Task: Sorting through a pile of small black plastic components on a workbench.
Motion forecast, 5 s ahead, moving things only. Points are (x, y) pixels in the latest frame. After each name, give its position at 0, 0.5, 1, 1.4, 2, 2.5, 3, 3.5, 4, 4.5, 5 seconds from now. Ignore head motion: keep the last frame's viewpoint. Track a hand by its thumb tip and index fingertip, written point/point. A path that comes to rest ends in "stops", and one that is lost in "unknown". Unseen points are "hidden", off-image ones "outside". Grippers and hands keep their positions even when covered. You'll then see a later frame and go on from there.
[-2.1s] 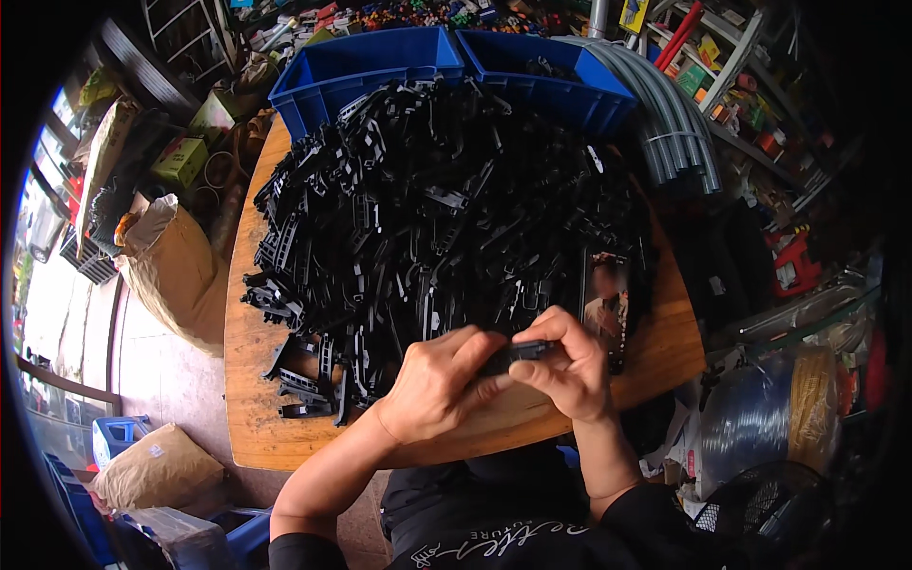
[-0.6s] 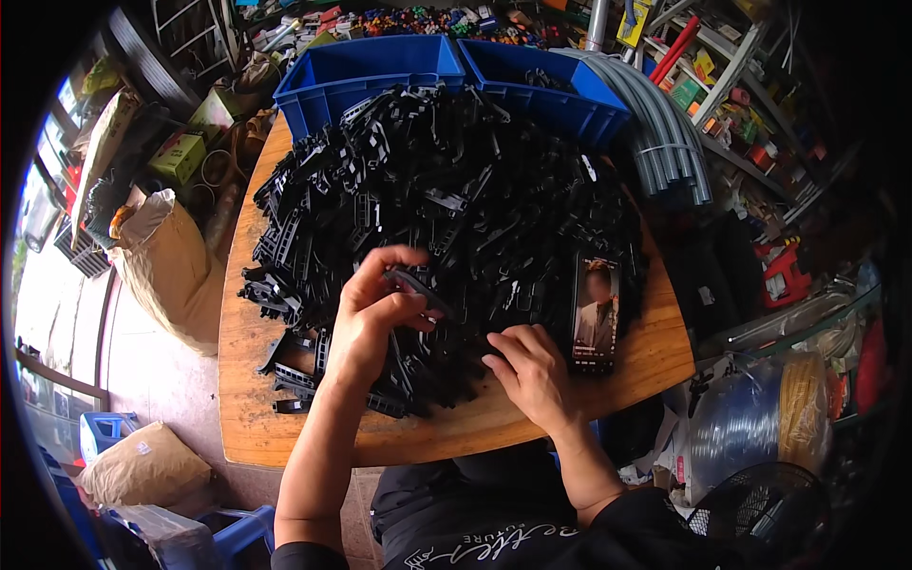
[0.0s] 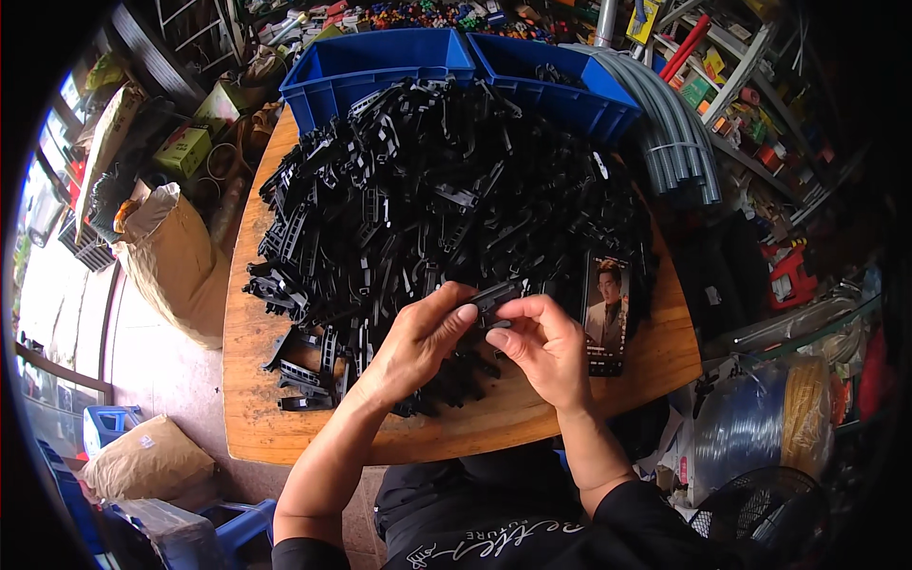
black plastic clip: (489, 299) (494, 311) (508, 311) (510, 307) (501, 320) (510, 334) hidden hidden hidden hidden hidden
black plastic clip: hidden hidden hidden hidden hidden hidden hidden hidden (491, 314) (505, 328) (512, 346)
left hand: (476, 308)/(477, 300) (497, 341)/(480, 308) (502, 345)/(486, 311) (506, 342)/(488, 306) (503, 350)/(486, 318) (505, 355)/(496, 320) (452, 309)/(446, 276) (444, 288)/(425, 254) (492, 347)/(482, 307) (496, 357)/(488, 322) (503, 366)/(498, 322)
right hand: (493, 334)/(500, 313) (497, 327)/(512, 310) (506, 341)/(522, 282) (507, 329)/(523, 279) (509, 334)/(517, 293) (512, 354)/(521, 315) (590, 66)/(594, 53) (513, 338)/(513, 314) (514, 333)/(514, 319) (499, 353)/(511, 309) (505, 348)/(524, 337)

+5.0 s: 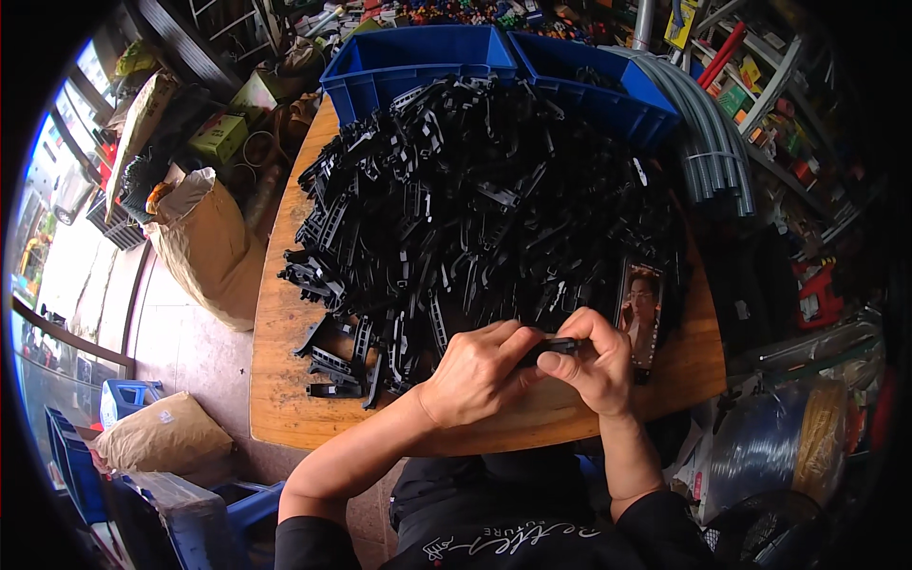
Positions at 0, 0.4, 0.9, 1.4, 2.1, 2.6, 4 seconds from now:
black plastic clip: hidden hidden (496, 296) (528, 302) (537, 320) (536, 328) hidden
left hand: (537, 367)/(537, 323) (489, 293)/(489, 259) (480, 307)/(470, 296) (514, 298)/(526, 299) (532, 351)/(525, 312) (535, 357)/(520, 331) unknown
right hand: (542, 350)/(560, 340) (643, 31)/(670, 25) (576, 319)/(583, 285) (544, 329)/(544, 314) (536, 355)/(543, 291) (533, 342)/(543, 320) (618, 158)/(609, 146)

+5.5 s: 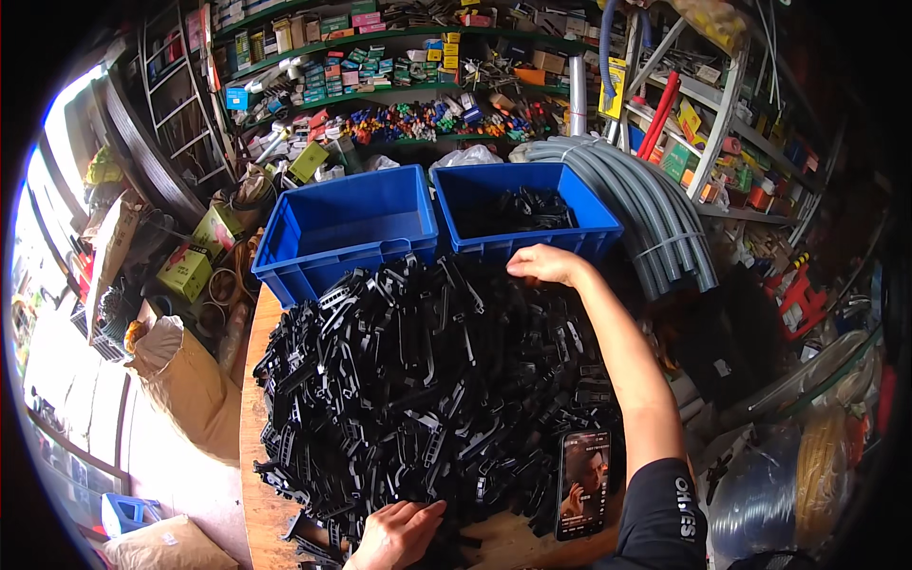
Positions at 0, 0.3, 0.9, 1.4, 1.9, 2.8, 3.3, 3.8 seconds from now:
black plastic clip: hidden hidden hidden hidden (444, 494) (462, 510) (474, 514) (481, 525)
left hand: (436, 522)/(443, 505) (436, 520)/(443, 504) (438, 516)/(444, 502) (433, 515)/(428, 481) (429, 509)/(428, 485) (470, 533)/(446, 517) (474, 538)/(450, 524) (482, 544)/(457, 535)
right hand: (505, 271)/(505, 270) (494, 261)/(495, 268) (489, 276)/(484, 265) (456, 511)/(455, 495) (473, 508)/(471, 497) (470, 527)/(473, 512) (467, 536)/(476, 490) (478, 537)/(488, 512)

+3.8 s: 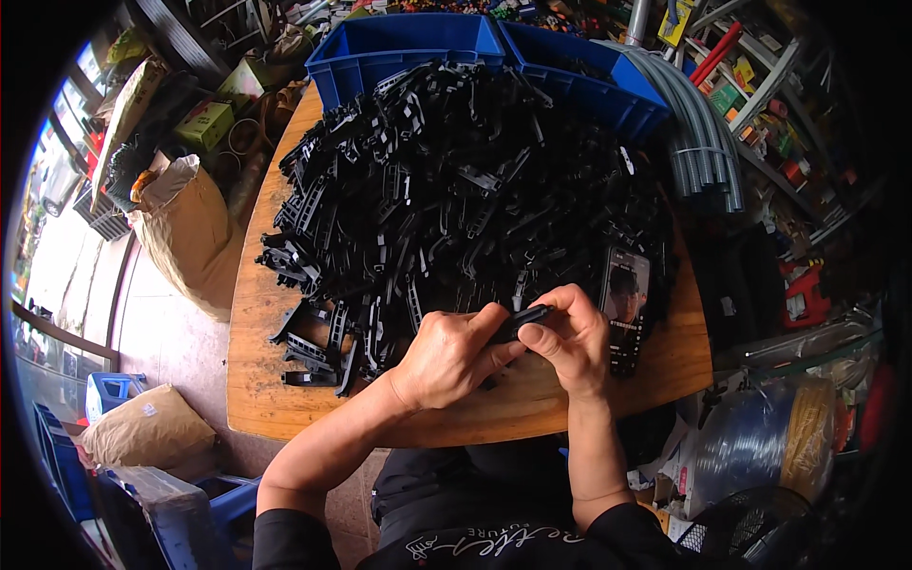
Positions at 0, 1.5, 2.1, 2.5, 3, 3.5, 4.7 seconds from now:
black plastic clip: hidden (382, 413) (382, 413) (382, 413) (375, 398) (475, 359) (488, 301)
black plastic lever: hidden (443, 411) (440, 401) (416, 374) (456, 368) (503, 360) (507, 314)
left hand: (519, 349)/(490, 335) (446, 309)/(446, 303) (437, 330)/(445, 321) (424, 286)/(430, 266) (364, 384)/(359, 384) (446, 380)/(461, 341) (489, 340)/(478, 312)
right hand: (521, 330)/(531, 307) (521, 354)/(518, 340) (461, 401)/(449, 387) (447, 376)/(441, 366) (401, 413)/(403, 399) (517, 366)/(516, 355) (504, 328)/(510, 297)

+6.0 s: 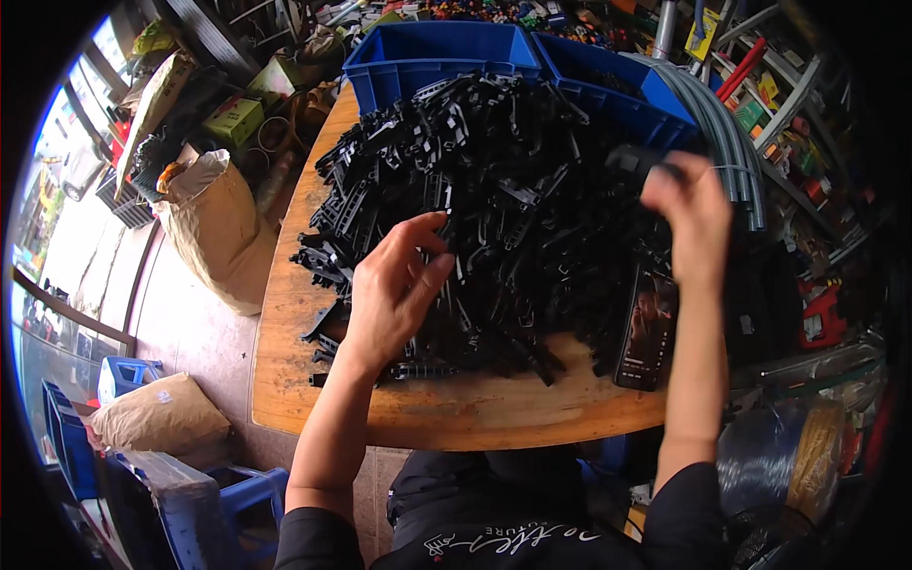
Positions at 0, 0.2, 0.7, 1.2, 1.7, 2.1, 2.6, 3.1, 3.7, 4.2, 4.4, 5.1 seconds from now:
black plastic clip: hidden hidden hidden (521, 294) (551, 325) (551, 338) (558, 340) (565, 359) (657, 79) hidden hidden hidden
black plastic lever: hidden hidden hidden hidden hidden hidden hidden hidden (572, 364) (555, 358) (540, 366) (531, 355)
left hand: (456, 266)/(454, 231) (453, 293)/(468, 276) (491, 359)/(506, 338) (507, 299)/(517, 306) (546, 344)/(540, 328) (546, 369)/(531, 340) (540, 369)/(530, 344) (552, 382)/(535, 357) (470, 286)/(452, 268) (468, 296)/(452, 281) (460, 281)/(452, 277) (508, 309)/(525, 288)
right hand: (653, 169)/(664, 154) (676, 47)/(686, 37) (557, 373)/(563, 357) (561, 356)/(566, 345) (556, 353)/(568, 332) (558, 356)/(577, 332) (550, 370)/(570, 315) (561, 372)/(576, 355) (655, 95)/(666, 79) (567, 379)/(565, 364) (550, 379)/(550, 367) (535, 368)/(536, 349)

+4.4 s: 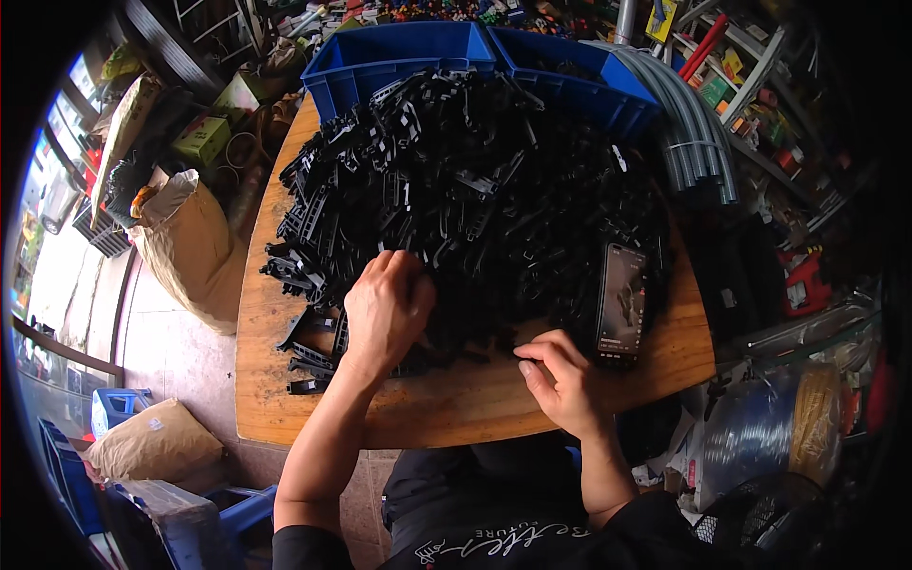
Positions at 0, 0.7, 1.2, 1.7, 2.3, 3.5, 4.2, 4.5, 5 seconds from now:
black plastic clip: hidden (461, 317) (471, 299) (498, 309) (514, 330) (536, 237) hidden hidden hidden
black plastic lever: (510, 356) (496, 345) (505, 349) (513, 332) hidden hidden hidden hidden hidden
black plastic clip: hidden hidden hidden hidden hidden hidden (447, 251) (468, 282) (508, 316)
left hand: (421, 279)/(413, 276) (469, 301)/(486, 280) (485, 317)/(491, 296) (490, 343)/(486, 308) (507, 360)/(491, 329) (477, 330)/(460, 267) (426, 256)/(438, 252) (464, 300)/(475, 289) (507, 351)/(489, 321)
right hand: (523, 368)/(521, 356) (502, 357)/(502, 339) (517, 357)/(513, 340) (511, 343)/(514, 319) (515, 347)/(535, 295) (559, 233)/(568, 210) (515, 338)/(509, 329) (533, 325)/(529, 312) (509, 337)/(518, 315)

